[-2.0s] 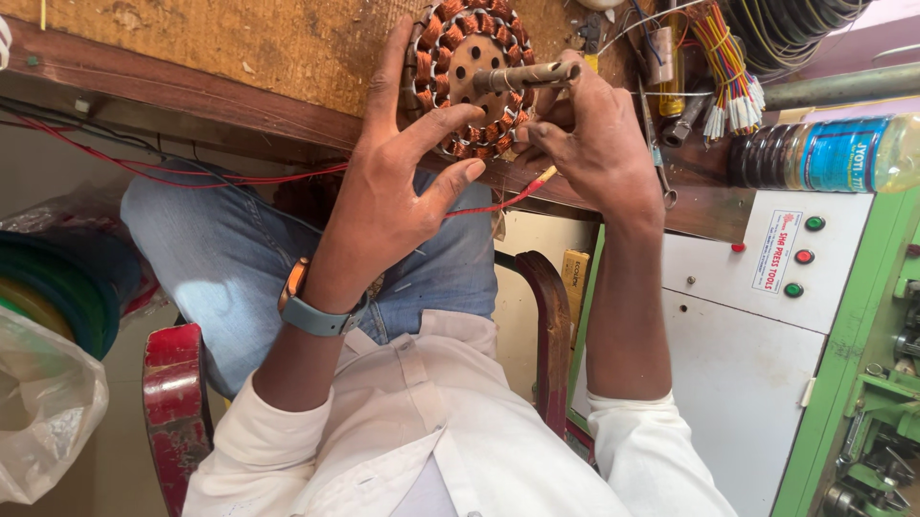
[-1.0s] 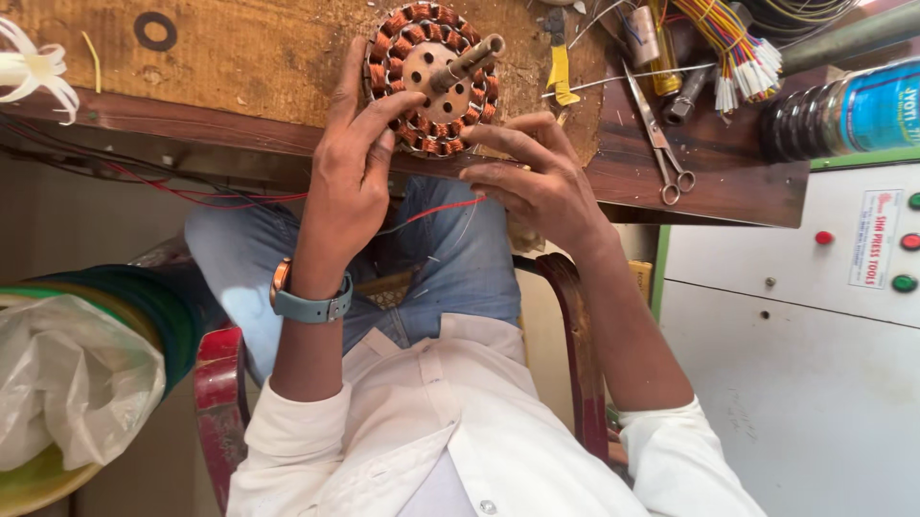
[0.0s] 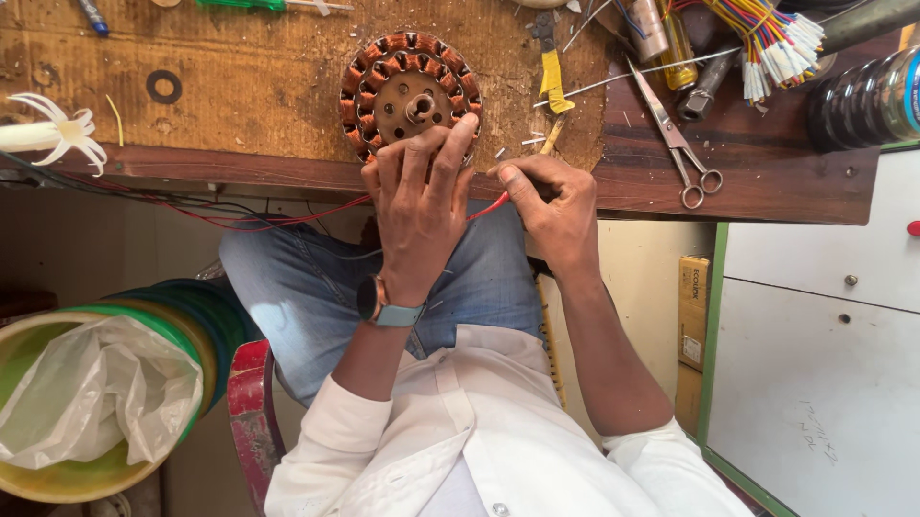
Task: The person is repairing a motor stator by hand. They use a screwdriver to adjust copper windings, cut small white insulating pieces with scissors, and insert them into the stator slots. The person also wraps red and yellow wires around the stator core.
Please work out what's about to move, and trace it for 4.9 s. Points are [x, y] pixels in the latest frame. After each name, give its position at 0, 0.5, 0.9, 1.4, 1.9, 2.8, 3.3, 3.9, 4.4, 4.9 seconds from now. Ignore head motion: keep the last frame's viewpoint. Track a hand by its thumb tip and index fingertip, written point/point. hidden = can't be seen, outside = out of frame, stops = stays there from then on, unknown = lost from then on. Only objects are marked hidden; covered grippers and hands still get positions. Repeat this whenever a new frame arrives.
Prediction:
round motor stator with copper windings and steel shaft: [411, 102] [410, 100] [414, 98] [421, 97] [425, 96] [429, 95] [424, 96] [424, 99] [420, 102] [414, 102]
left hand: [474, 168]/[469, 116] [474, 166]/[465, 125] [477, 156]/[472, 119] [476, 163]/[481, 126] [492, 169]/[479, 121] [481, 173]/[479, 130] [474, 175]/[477, 138] [480, 171]/[478, 142] [477, 162]/[480, 139] [466, 166]/[472, 148]
right hand: [506, 171]/[496, 167] [514, 183]/[505, 189] [522, 189]/[519, 205] [527, 168]/[540, 186] [518, 167]/[536, 176] [516, 168]/[530, 170] [514, 165]/[518, 161] [518, 157]/[525, 155] [518, 152]/[526, 159] [576, 223]/[561, 191]

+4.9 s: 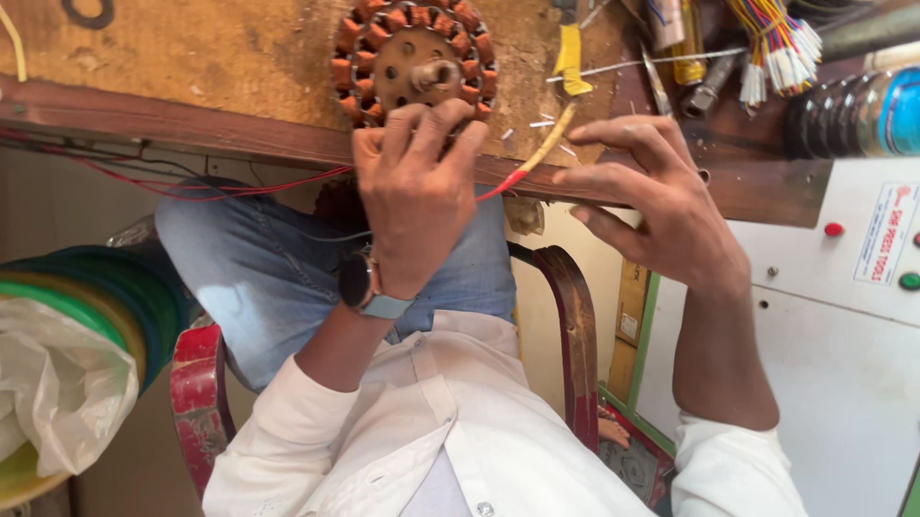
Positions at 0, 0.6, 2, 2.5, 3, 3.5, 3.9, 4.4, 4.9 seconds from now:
left hand: [467, 145]/[478, 126] [472, 144]/[475, 128] [463, 150]/[467, 135] [465, 147]/[466, 135] [459, 146]/[463, 134] [459, 148]/[463, 136] [460, 148]/[464, 133] [461, 146]/[465, 134] [440, 157]/[428, 112]
right hand: [574, 214]/[567, 181] [550, 173]/[531, 120] [490, 253]/[458, 204] [519, 143]/[519, 79] [519, 167]/[540, 146] [522, 181]/[539, 160] [486, 158]/[495, 123] [539, 168]/[547, 158] [524, 109]/[522, 95]

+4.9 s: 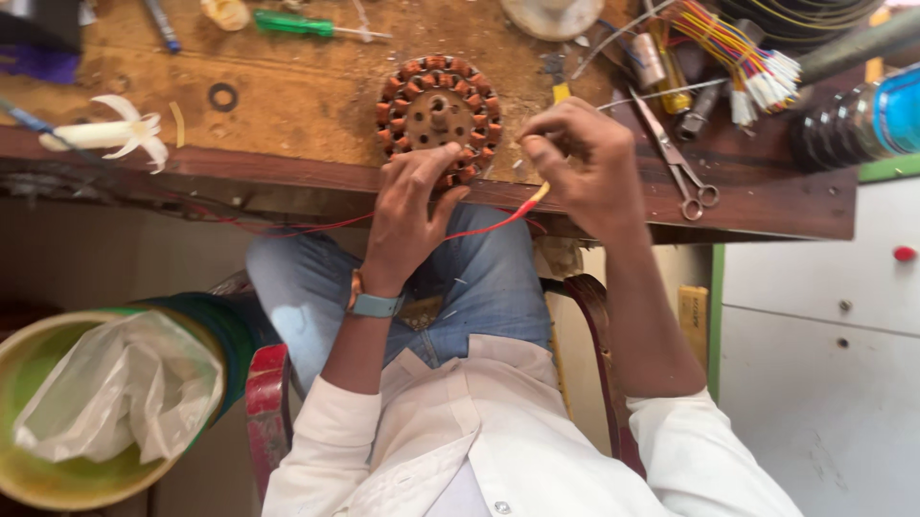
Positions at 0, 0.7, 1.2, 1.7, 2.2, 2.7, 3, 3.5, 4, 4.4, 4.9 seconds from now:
left hand: [467, 189]/[453, 151] [456, 172]/[437, 142] [471, 187]/[452, 138] [455, 168]/[445, 165] [445, 175]/[439, 170] [446, 168]/[440, 161] [447, 165]/[444, 159] [480, 161]/[472, 148] [433, 142]/[427, 143] [435, 177]/[410, 148] [505, 214]/[502, 199]
right hand: [531, 142]/[528, 132] [505, 142]/[498, 138] [542, 125]/[530, 129] [509, 159]/[502, 152] [489, 162]/[496, 153] [490, 159]/[491, 142] [507, 147]/[505, 149] [501, 144]/[496, 146] [529, 156]/[522, 118] [547, 181]/[538, 181] [501, 222]/[506, 206]

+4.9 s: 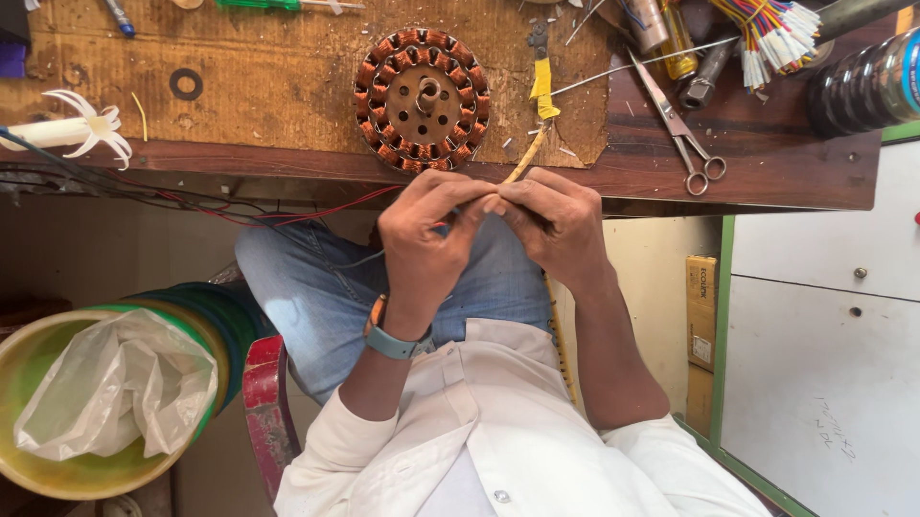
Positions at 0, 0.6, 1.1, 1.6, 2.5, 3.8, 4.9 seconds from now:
left hand: [493, 197]/[490, 182] [483, 200]/[489, 181] [476, 197]/[474, 203] [457, 180]/[447, 180] [489, 149]/[480, 119] [486, 157]/[479, 120] [486, 152]/[481, 141]
right hand: [492, 204]/[496, 187] [525, 211]/[523, 203] [494, 228]/[504, 200] [536, 219]/[553, 212] [512, 135]/[516, 145] [504, 142]/[505, 142] [510, 138]/[504, 135]

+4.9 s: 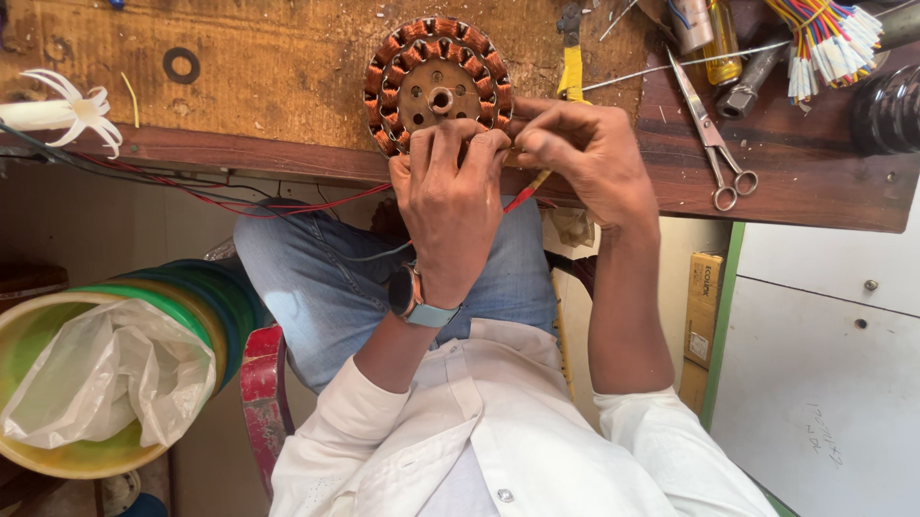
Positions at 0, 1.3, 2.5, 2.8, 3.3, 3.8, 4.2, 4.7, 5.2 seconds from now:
left hand: [505, 153]/[500, 142] [493, 160]/[497, 142] stops
right hand: [531, 139]/[523, 133] [526, 202]/[534, 169] [514, 239]/[502, 200] [513, 230]/[520, 206] [485, 226]/[489, 196] [553, 174]/[561, 136] [510, 161]/[515, 138] [654, 105]/[640, 98] [511, 164]/[514, 145]

